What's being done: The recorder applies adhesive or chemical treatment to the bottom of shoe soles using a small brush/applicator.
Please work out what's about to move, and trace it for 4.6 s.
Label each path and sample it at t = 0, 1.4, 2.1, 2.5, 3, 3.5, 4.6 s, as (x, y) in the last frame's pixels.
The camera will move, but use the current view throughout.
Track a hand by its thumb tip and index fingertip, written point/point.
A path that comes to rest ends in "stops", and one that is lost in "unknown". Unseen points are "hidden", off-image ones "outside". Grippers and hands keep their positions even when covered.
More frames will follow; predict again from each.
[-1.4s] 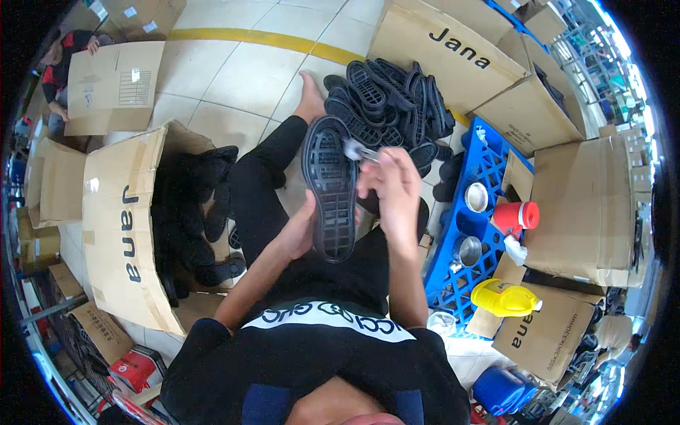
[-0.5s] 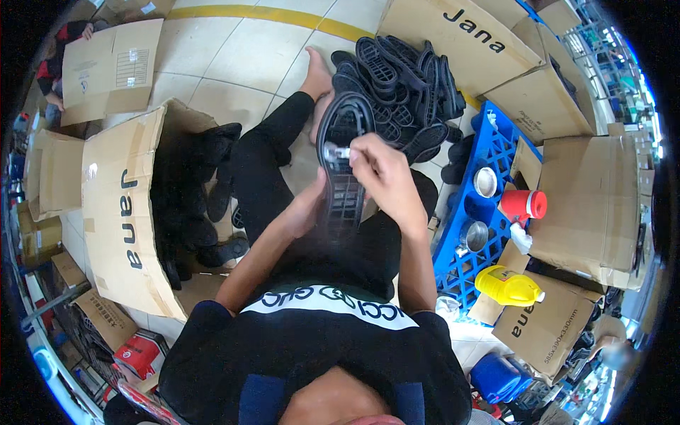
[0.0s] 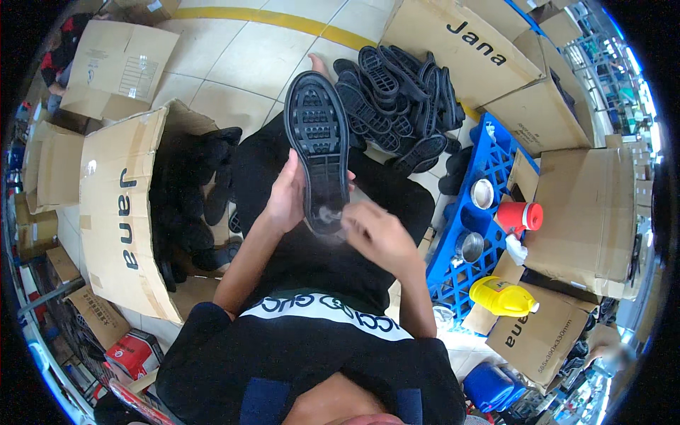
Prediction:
small metal applicator with white swab: (334, 216) (341, 211) (324, 214) (332, 176) (352, 215) (384, 226) (414, 218)
black rubber shoe sole: (320, 152) (310, 138) (304, 139) (313, 145) (342, 153) hidden hidden
left hand: (290, 147)/(341, 154) (286, 140)/(331, 139) (281, 139)/(326, 141) (287, 143)/(328, 144) (324, 147)/(353, 161) (383, 65)/(389, 77) (237, 249)/(232, 265)
right hand: (347, 229)/(347, 220) (356, 223)/(354, 215) (347, 232)/(337, 225) (353, 203)/(344, 193) (365, 229)/(364, 222) (387, 232)/(388, 232) (420, 224)/(414, 226)

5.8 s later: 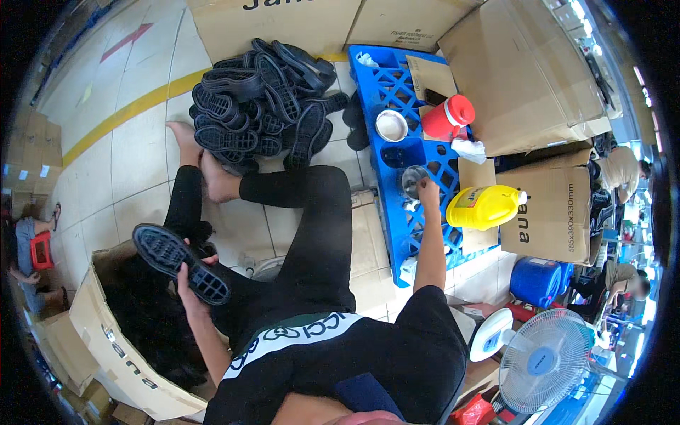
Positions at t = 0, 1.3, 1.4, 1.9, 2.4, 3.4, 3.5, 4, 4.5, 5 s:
small metal applicator with white swab: (419, 183) (226, 196) (206, 199) (203, 246) (209, 242) (231, 250) (234, 253) (199, 250) (213, 267) (200, 227)
black rubber shoe sole: (181, 262) (227, 235) (225, 235) (223, 239) (195, 237) (192, 229) (190, 228) (194, 225) (188, 229) (199, 226)
left hand: (181, 262)/(186, 243) (199, 241)/(243, 226) (198, 243)/(242, 226) (197, 244)/(241, 234) (168, 245)/(208, 223) (166, 236)/(205, 213) (165, 235)/(204, 213) (166, 233)/(204, 210) (162, 235)/(201, 213) (171, 228)/(213, 210)
right hand: (418, 182)/(419, 181) (243, 193)/(239, 202) (219, 193)/(218, 202) (211, 238)/(211, 235) (221, 241)/(218, 234) (244, 250)/(240, 244) (248, 254)/(244, 249) (208, 249)/(202, 242) (242, 274)/(227, 272) (226, 235)/(214, 229)

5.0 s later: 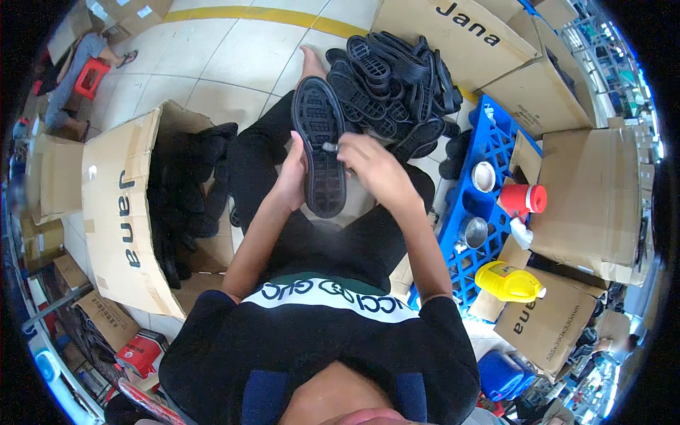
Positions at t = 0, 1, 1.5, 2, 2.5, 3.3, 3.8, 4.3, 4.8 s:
small metal applicator with white swab: (331, 148) (381, 213) (405, 209) (409, 210) (397, 211) (474, 237) (478, 254) (454, 160) (364, 121)
black rubber shoe sole: (321, 147) (426, 35) hidden hidden hidden hidden hidden hidden hidden
black rubber shoe sole: hidden hidden (244, 213) (250, 211) (211, 193) (283, 172) (351, 205) (351, 173) (346, 174)
left hand: (293, 130)/(341, 143) (382, 40)/(387, 51) (227, 217)/(226, 221) (247, 218)/(253, 219) (210, 190)/(210, 199) (261, 221)/(284, 202) (340, 241)/(356, 226) (319, 157)/(362, 169) (313, 157)/(356, 164)
right hand: (351, 170)/(345, 158) (391, 218)/(387, 215) (415, 213)/(410, 214) (419, 215)/(416, 213) (412, 217)/(407, 216) (478, 239)/(477, 241) (484, 253)/(483, 257) (467, 173)/(458, 175) (379, 120)/(373, 129)

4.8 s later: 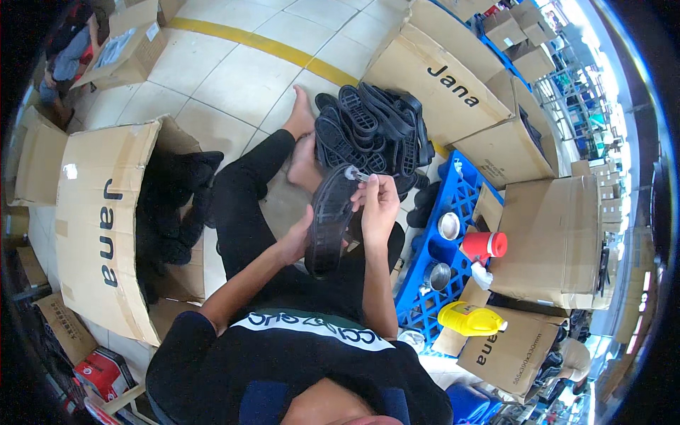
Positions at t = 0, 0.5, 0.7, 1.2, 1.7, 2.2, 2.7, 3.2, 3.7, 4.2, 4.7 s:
small metal applicator with white swab: (358, 175) (313, 228) (308, 254) (342, 151) (347, 158) (337, 196) (317, 244) (314, 234) (322, 224) (361, 253) (376, 252)
black rubber shoe sole: (331, 220) (322, 209) (312, 196) (323, 207) (321, 202) (320, 197) (312, 188) (308, 187) (313, 195) (339, 187) (406, 106)
left hand: (306, 202)/(343, 212) (293, 187)/(325, 194) (283, 176)/(326, 185) (296, 182)/(337, 196) (296, 177)/(335, 190) (296, 175)/(331, 185) (285, 166)/(324, 174) (281, 165)/(320, 172) (290, 171)/(325, 180) (327, 159)/(345, 169) (350, 128)/(350, 126)
right hand: (372, 176)/(365, 183) (324, 229)/(325, 225) (320, 254)/(324, 250) (356, 169)/(355, 158) (358, 175)/(359, 164) (348, 211)/(351, 203) (331, 253)/(331, 244) (334, 249)/(328, 244) (337, 242)/(332, 233) (358, 261)/(359, 260) (374, 258)/(371, 258)

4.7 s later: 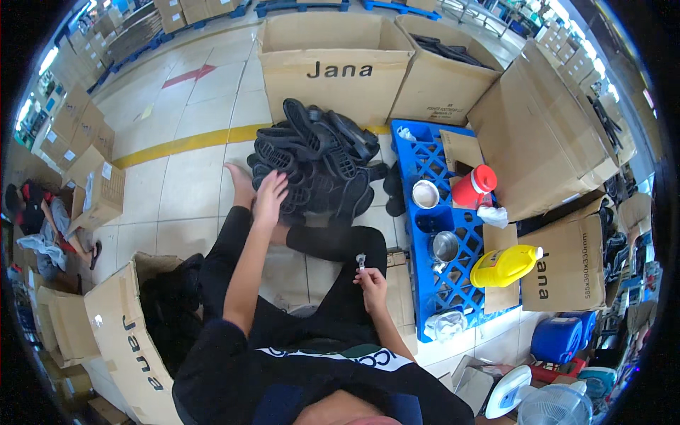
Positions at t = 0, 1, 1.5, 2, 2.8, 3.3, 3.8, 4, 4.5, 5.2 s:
small metal applicator with white swab: (361, 263) (374, 254) (374, 255) (431, 253) (462, 261) (433, 230) (262, 205) (258, 204) (268, 289) (247, 194)
black rubber shoe sole: hidden (254, 314) (198, 348) (170, 248) (251, 248) (265, 249) (269, 246) (268, 247) (253, 235) (263, 241)
left hand: (269, 177)/(273, 173) (259, 322)/(242, 318) (218, 366)/(217, 364) (174, 291)/(196, 259) (262, 272)/(260, 254) (261, 272)/(277, 253) (256, 269)/(283, 250) (255, 270)/(281, 252) (238, 255)/(266, 242) (246, 257)/(275, 247)
right hand: (362, 270)/(360, 271) (380, 259)/(378, 260) (380, 263)/(376, 262) (432, 254)/(434, 256) (463, 259)/(464, 261) (437, 237)/(432, 241) (272, 206)/(271, 214) (267, 206)/(266, 212) (277, 287)/(279, 281) (271, 202)/(259, 193)

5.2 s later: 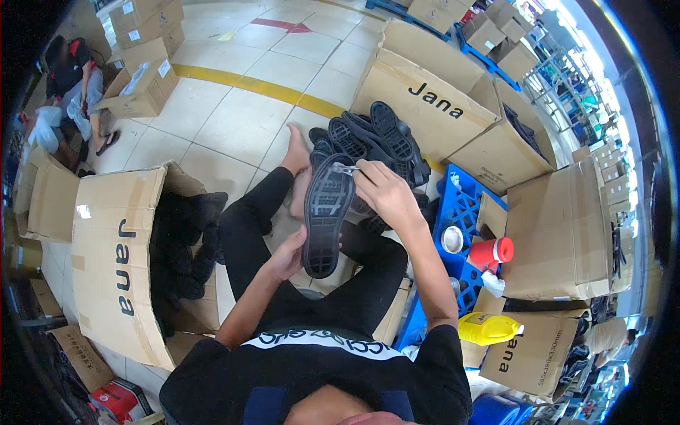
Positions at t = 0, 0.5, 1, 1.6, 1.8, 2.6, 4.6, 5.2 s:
small metal applicator with white swab: (344, 168) (350, 176) (326, 256) (310, 246) (322, 238) (344, 263) (438, 292) (452, 306)
black rubber shoe sole: (326, 216) (326, 213) (315, 198) (308, 198) (313, 202) (340, 202) (392, 135) (392, 135)
black rubber shoe sole: hidden hidden hidden hidden hidden hidden (177, 263) (226, 283)
left hand: (304, 223)/(332, 226) (303, 220)/(327, 219) (294, 208)/(319, 206) (288, 206)/(318, 206) (291, 209)/(322, 210) (325, 198)/(343, 208) (172, 272)/(164, 263) (206, 254)/(214, 234)
right hand: (361, 186)/(358, 174) (355, 193)/(356, 183) (337, 268)/(338, 262) (334, 265)/(322, 255) (347, 255)/(336, 242) (356, 277)/(354, 267) (435, 292)/(434, 293) (453, 306)/(454, 308)

